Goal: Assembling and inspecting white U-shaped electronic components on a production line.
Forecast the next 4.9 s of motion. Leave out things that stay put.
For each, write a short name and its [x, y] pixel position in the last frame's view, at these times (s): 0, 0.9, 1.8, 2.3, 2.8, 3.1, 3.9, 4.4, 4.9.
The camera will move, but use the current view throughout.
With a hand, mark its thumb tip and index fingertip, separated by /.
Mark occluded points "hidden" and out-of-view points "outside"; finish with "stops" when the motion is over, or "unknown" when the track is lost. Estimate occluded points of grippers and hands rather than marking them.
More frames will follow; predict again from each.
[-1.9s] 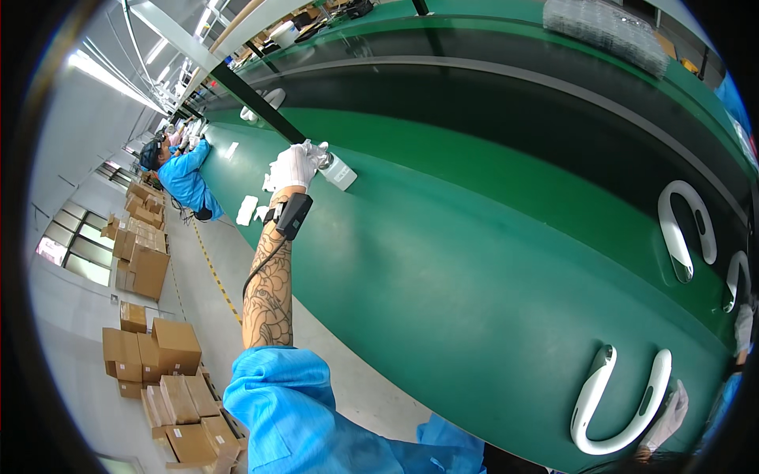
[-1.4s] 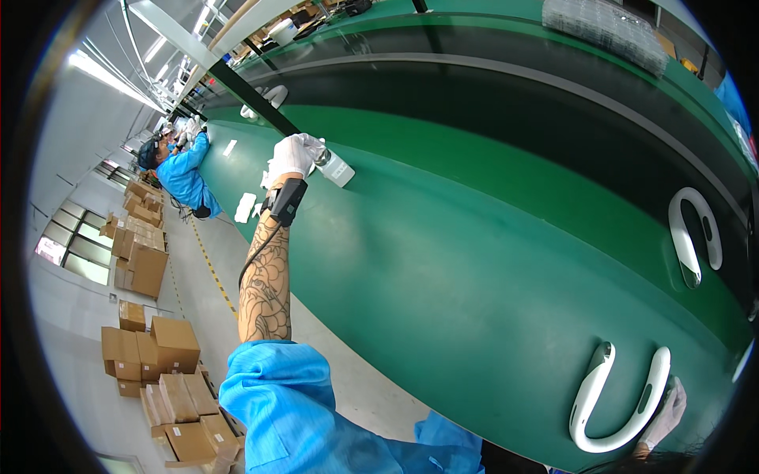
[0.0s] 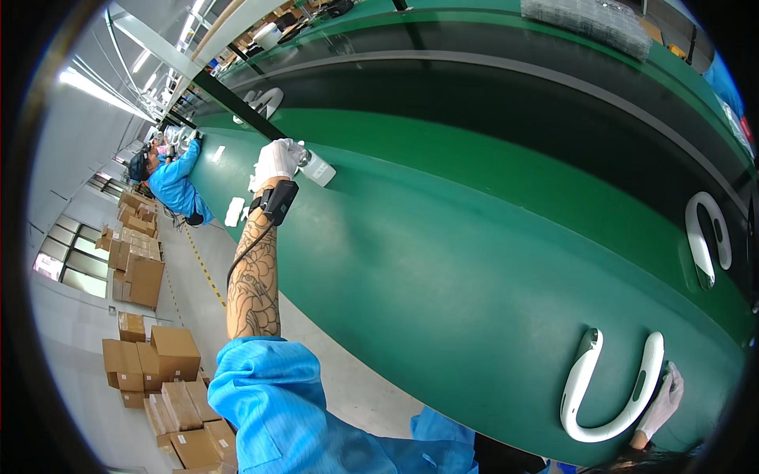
white U-shaped neck fan: [593, 435] [593, 435] [609, 415] [604, 415] [604, 417] [601, 419] [592, 422] [591, 417] [602, 413]
small white wiping cloth: [296, 150] [574, 357] [626, 400] [624, 399] [639, 378] [634, 388] [637, 358] [642, 340] [632, 385]
left hand: [297, 150]/[295, 148] [558, 369]/[565, 334] [596, 432]/[617, 397] [585, 429]/[593, 412] [587, 425]/[592, 414] [581, 429]/[591, 413] [582, 428]/[589, 415] [581, 425]/[588, 409] [591, 420]/[595, 407]
right hand: [670, 376]/[670, 368] [591, 401]/[631, 357] [620, 406]/[634, 398] [618, 401]/[633, 399] [633, 378]/[642, 378] [627, 386]/[637, 387] [634, 365]/[639, 357] [641, 347]/[647, 340] [629, 387]/[636, 382]

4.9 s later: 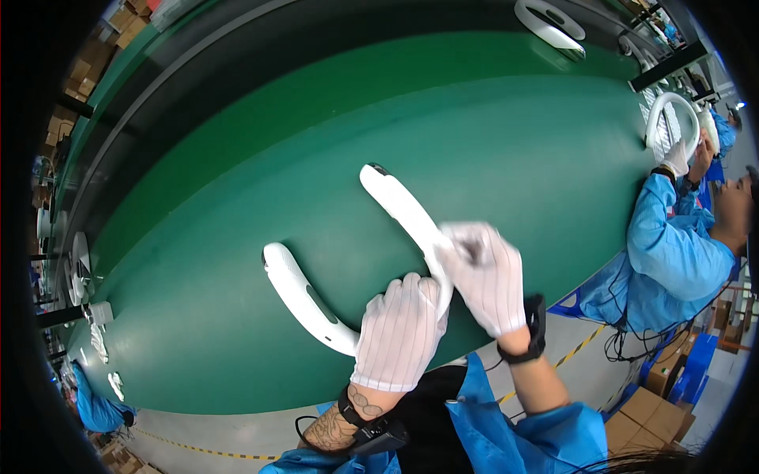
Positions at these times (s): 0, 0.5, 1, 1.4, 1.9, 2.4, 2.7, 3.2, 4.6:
white U-shaped neck fan: [441, 296] [421, 316] [430, 312] [384, 331] [399, 334] stops
small white wiping cloth: [445, 242] [421, 201] [439, 296] [278, 244] [315, 295] [299, 265] [299, 278] [290, 262] [289, 254]
left hand: [440, 309]/[426, 296] [406, 342]/[400, 310] [436, 354]/[434, 331] [439, 341]/[445, 307] [440, 353]/[445, 333] [444, 351]/[444, 334] [442, 356]/[446, 332] [445, 351]/[447, 325] [437, 350]/[439, 322]
right hand: [441, 248]/[450, 234] [422, 208]/[430, 200] [442, 293]/[442, 288] [284, 245]/[282, 234] [317, 292]/[311, 283] [307, 268]/[300, 256] [305, 286]/[297, 273] [297, 272]/[292, 256] [296, 268]/[290, 250]

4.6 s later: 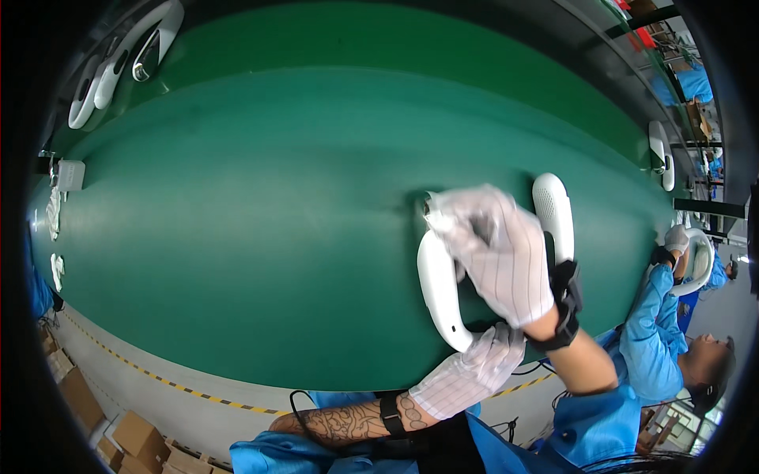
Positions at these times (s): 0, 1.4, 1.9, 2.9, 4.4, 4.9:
white U-shaped neck fan: [464, 342] [462, 338] [460, 340] [471, 349] [494, 328] [472, 325]
small white wiping cloth: [438, 219] [454, 259] [449, 239] [465, 267] [584, 152] [582, 262]
left hand: [495, 364]/[512, 340] [499, 363]/[509, 345] [500, 365]/[516, 339] [507, 363]/[519, 340] [462, 322]/[474, 304] [428, 316]/[429, 318]
right hand: [435, 239]/[444, 217] [449, 257]/[456, 238] [444, 237]/[450, 216] [452, 236]/[452, 218] [588, 160]/[584, 146] [584, 258]/[580, 250]

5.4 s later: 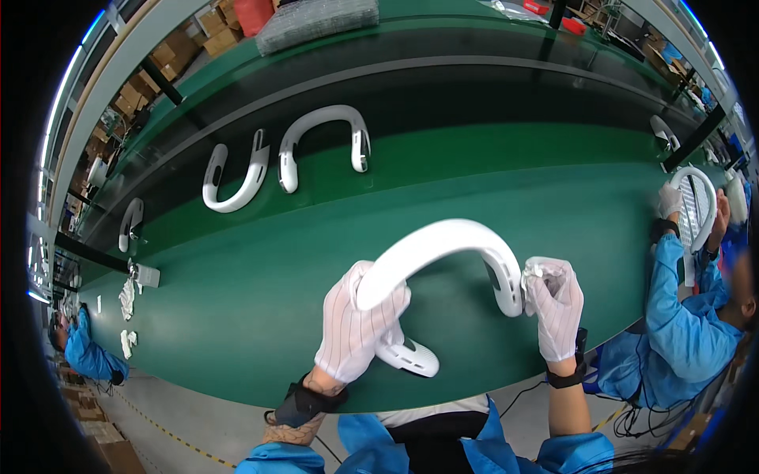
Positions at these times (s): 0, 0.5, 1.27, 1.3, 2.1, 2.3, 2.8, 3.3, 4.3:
white U-shaped neck fan: [433, 241] [378, 236] [360, 243] [358, 243] [355, 247] [331, 268] [351, 249] [309, 280] [307, 258]
small white wiping cloth: [534, 273] [491, 275] [441, 275] [435, 270] [300, 280] [317, 250] [287, 287] [296, 268] [299, 370]
left hand: [410, 296]/[394, 287] [345, 277]/[361, 278] [323, 277]/[338, 275] [323, 276]/[338, 274] [301, 277]/[331, 275] [299, 278]/[330, 272] [288, 282]/[323, 275] [277, 287]/[308, 292] [277, 294]/[289, 283]
right hand: [531, 277]/[532, 266] [492, 280]/[495, 270] [447, 282]/[450, 270] [442, 278]/[444, 265] [312, 275]/[320, 271] [312, 264]/[324, 260] [296, 285]/[302, 279] [299, 288]/[297, 276] [307, 372]/[309, 368]

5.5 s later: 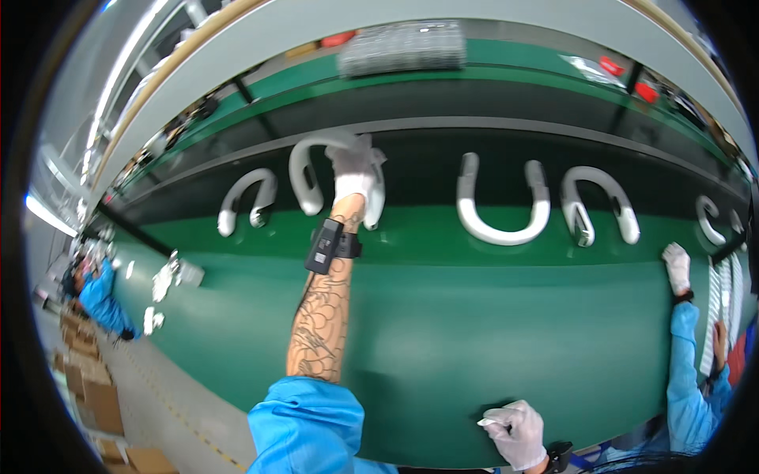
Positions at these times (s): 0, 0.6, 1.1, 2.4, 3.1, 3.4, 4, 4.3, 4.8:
white U-shaped neck fan: [323, 139] [355, 148] stops
small white wiping cloth: [486, 422] [477, 410] [516, 408] [425, 365] [348, 436] [339, 431] [319, 402] [312, 396] [297, 402]
white U-shaped neck fan: [504, 237] [516, 234] [433, 401] [334, 424] [322, 426] [316, 419] [297, 402] [291, 400] [256, 392]
left hand: [367, 134]/[365, 140] [487, 232]/[496, 214] [413, 396]/[427, 389] [320, 400]/[330, 397] [311, 421]/[319, 403] [305, 412]/[310, 399] [304, 407]/[302, 391] [300, 406]/[299, 391] [275, 382]/[272, 379]
right hand: [484, 425]/[489, 420] [472, 409]/[482, 405] [506, 413]/[514, 409] [423, 376]/[435, 382] [355, 437]/[357, 438] [339, 429]/[342, 431] [324, 403]/[327, 398] [317, 400]/[315, 395] [305, 401]/[298, 394]

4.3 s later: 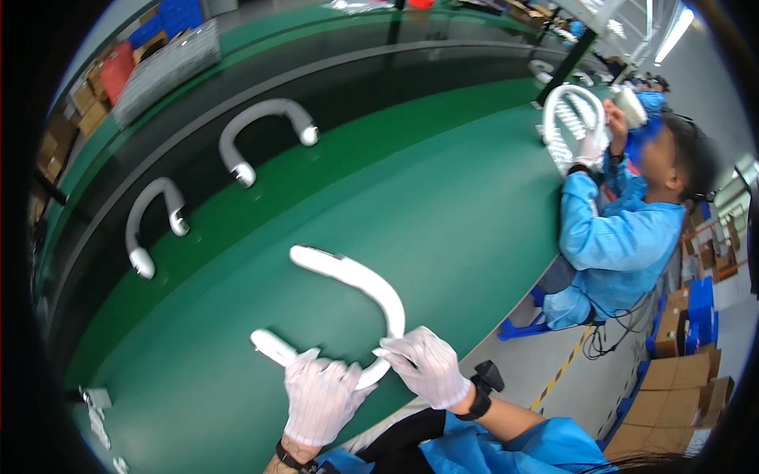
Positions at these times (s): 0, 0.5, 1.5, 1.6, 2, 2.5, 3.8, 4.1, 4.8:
small white wiping cloth: [382, 352] [387, 357] [212, 377] [222, 351] [202, 393] [193, 391] [156, 431] [157, 429] [198, 434]
white U-shaped neck fan: [372, 372] [356, 384] [254, 399] [261, 392] [256, 430] [226, 421] [147, 309] [124, 311] [133, 348]
left hand: [368, 391]/[355, 376] [329, 387]/[328, 382] [274, 407]/[242, 398] [273, 412]/[240, 400] [262, 427]/[239, 426] [233, 429]/[208, 425] [194, 409]/[184, 394] [166, 406]/[160, 391] [157, 419]/[143, 405]
right hand: [387, 354]/[388, 341] [389, 353]/[385, 343] [231, 387]/[226, 384] [225, 358]/[226, 351] [223, 401]/[225, 402] [208, 398]/[198, 398] [168, 436]/[153, 429] [169, 437]/[161, 431] [205, 443]/[198, 432]

